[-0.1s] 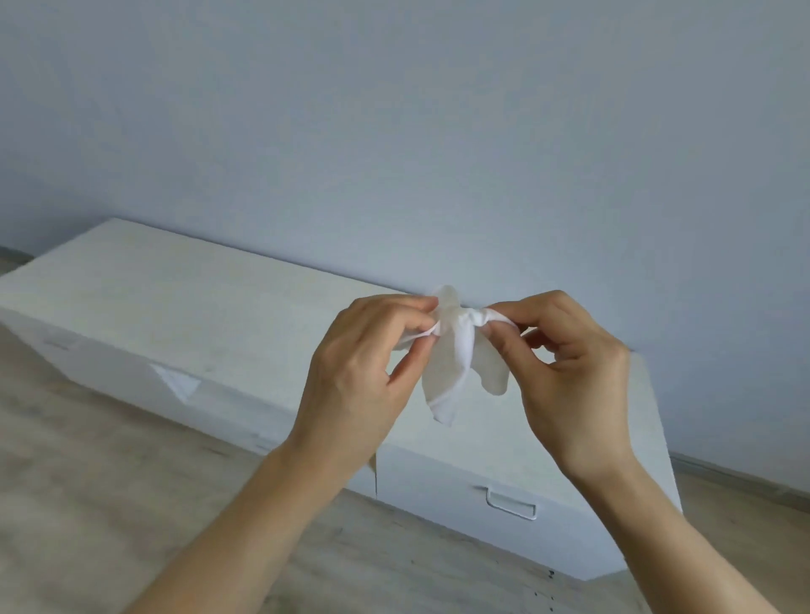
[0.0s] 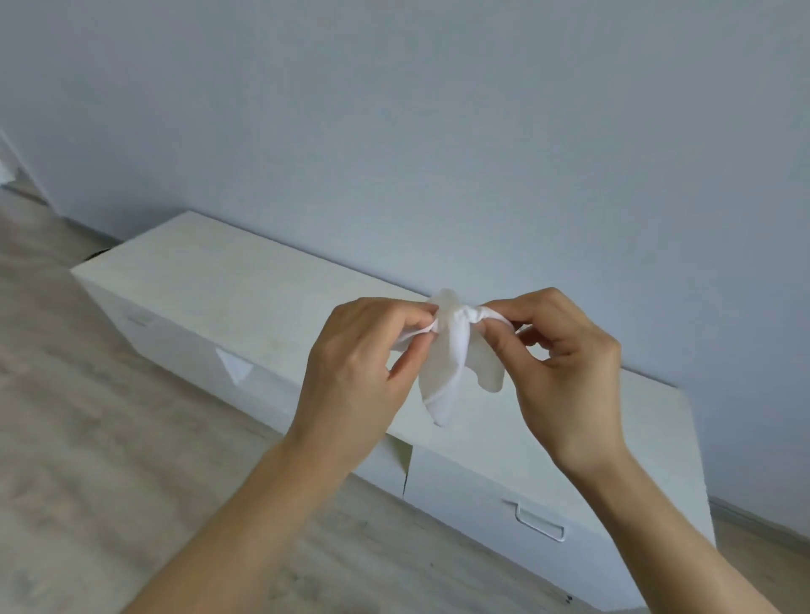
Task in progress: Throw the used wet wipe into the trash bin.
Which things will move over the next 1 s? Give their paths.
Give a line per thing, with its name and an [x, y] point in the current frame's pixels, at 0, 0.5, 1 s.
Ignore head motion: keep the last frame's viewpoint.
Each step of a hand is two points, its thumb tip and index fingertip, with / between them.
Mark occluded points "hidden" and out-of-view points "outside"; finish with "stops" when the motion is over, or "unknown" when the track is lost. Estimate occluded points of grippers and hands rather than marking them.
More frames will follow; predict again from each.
white wet wipe: [456, 344] outside outside
left hand: [427, 326]/[424, 322] outside outside
right hand: [479, 318]/[478, 321] outside outside

